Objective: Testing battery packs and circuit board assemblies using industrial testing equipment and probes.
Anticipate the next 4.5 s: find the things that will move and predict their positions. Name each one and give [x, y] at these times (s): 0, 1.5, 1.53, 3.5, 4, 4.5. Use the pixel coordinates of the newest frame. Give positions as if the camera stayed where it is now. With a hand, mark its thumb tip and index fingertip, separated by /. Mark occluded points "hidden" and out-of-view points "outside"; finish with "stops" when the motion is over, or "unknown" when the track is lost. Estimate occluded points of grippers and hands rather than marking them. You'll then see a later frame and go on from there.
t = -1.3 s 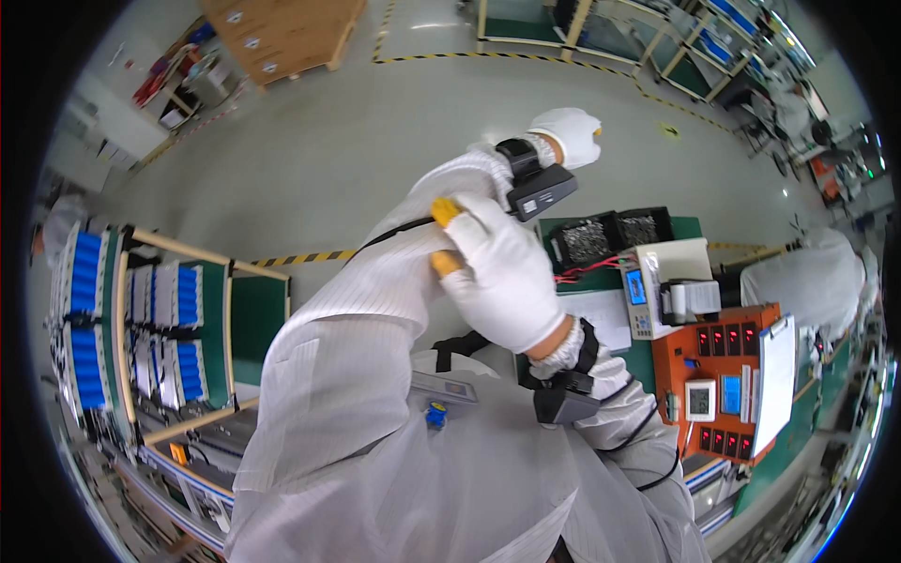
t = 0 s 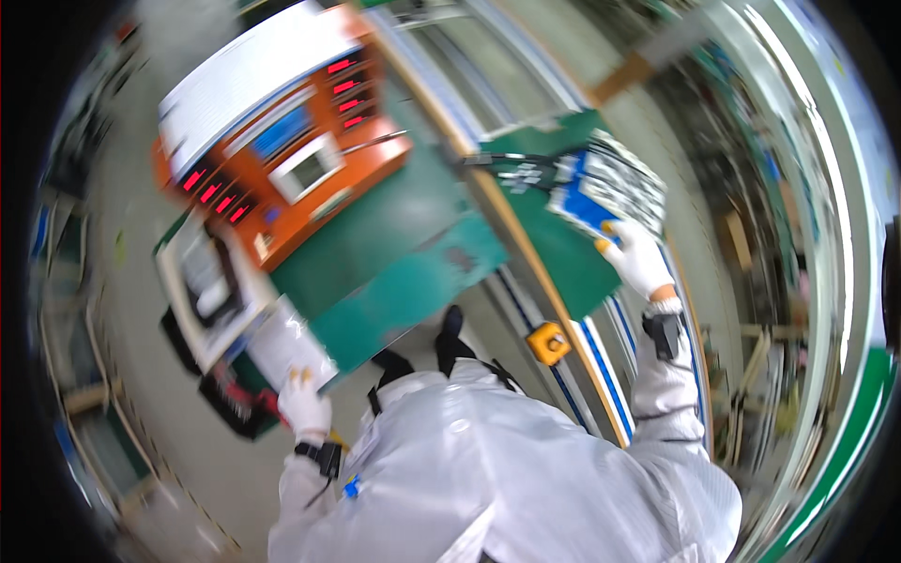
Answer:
white battery pack with blue cells and black cables: [608, 190] [605, 217] [601, 222] [424, 274] [408, 272] [401, 269]
left hand: [321, 398]/[307, 370] [583, 208]/[570, 217] [579, 214]/[565, 221] [386, 306]/[367, 295] [358, 296]/[352, 301] [475, 361]/[462, 355]
right hand: [602, 243]/[608, 228] [645, 212]/[647, 225] [643, 222]/[644, 237] [450, 233]/[450, 239] [470, 222]/[467, 231] [541, 312]/[543, 303]

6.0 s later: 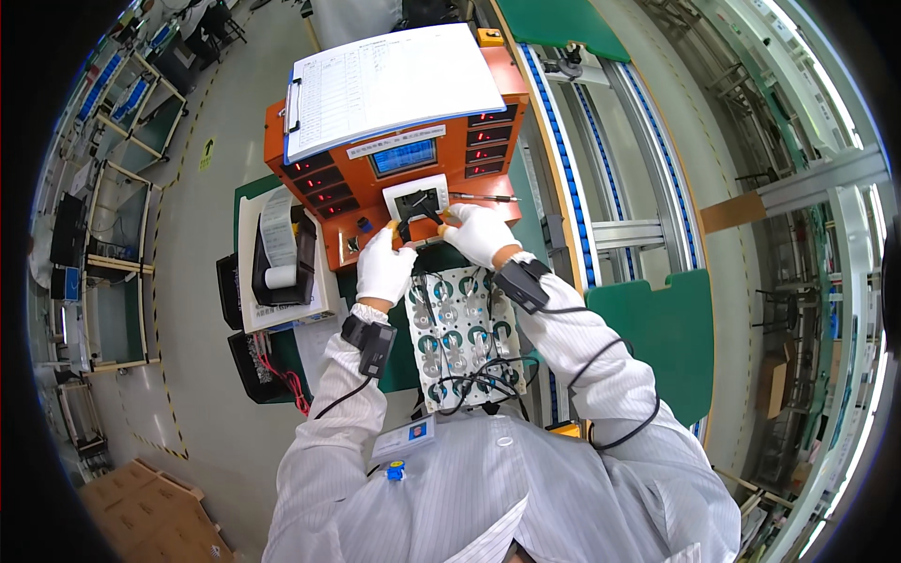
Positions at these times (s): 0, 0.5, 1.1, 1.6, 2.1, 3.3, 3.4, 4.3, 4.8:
left hand: [413, 246]/[394, 229] [420, 248]/[415, 242] [439, 238]/[435, 230] [424, 232]/[429, 224] [424, 231]/[426, 227] [419, 237]/[422, 233] [421, 238]/[423, 234] [447, 261]/[447, 237] [390, 251]/[393, 252]
right hand: [443, 228]/[449, 217] [432, 229]/[440, 217] [487, 223]/[498, 231] [456, 235]/[451, 231] [450, 231]/[443, 225] [452, 235]/[442, 231] [452, 237]/[441, 232] [454, 258]/[445, 249] [449, 256]/[434, 254]

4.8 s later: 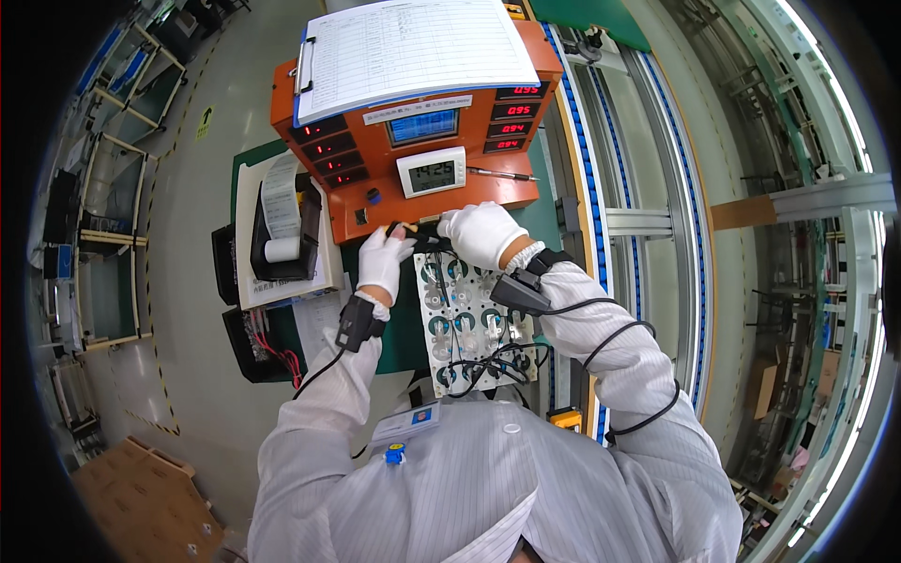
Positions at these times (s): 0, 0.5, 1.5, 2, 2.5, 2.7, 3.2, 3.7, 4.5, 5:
left hand: [399, 226]/[402, 226] [428, 214]/[431, 199] [420, 224]/[422, 215] [418, 224]/[423, 211] [419, 224]/[424, 216] [419, 227]/[427, 217] [403, 281]/[395, 259] [402, 327]/[400, 303] [383, 325]/[373, 307] [380, 316]/[377, 304]
right hand: [463, 233]/[446, 230] [436, 212]/[436, 209] [444, 229]/[443, 214] [445, 229]/[446, 215] [444, 228]/[445, 215] [443, 228]/[446, 217] [566, 227]/[570, 213] [545, 306]/[568, 284] [554, 296]/[559, 298] [559, 300]/[564, 303]

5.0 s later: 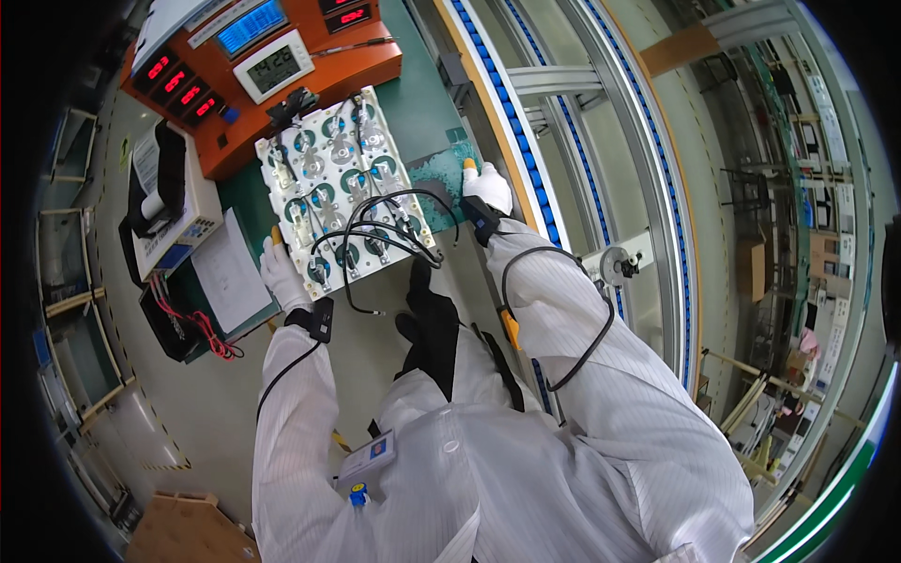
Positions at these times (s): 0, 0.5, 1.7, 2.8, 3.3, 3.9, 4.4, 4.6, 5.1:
left hand: [290, 250]/[283, 238] [280, 252]/[274, 235] [322, 251]/[302, 227] [292, 258]/[266, 240] [294, 258]/[266, 241] stops

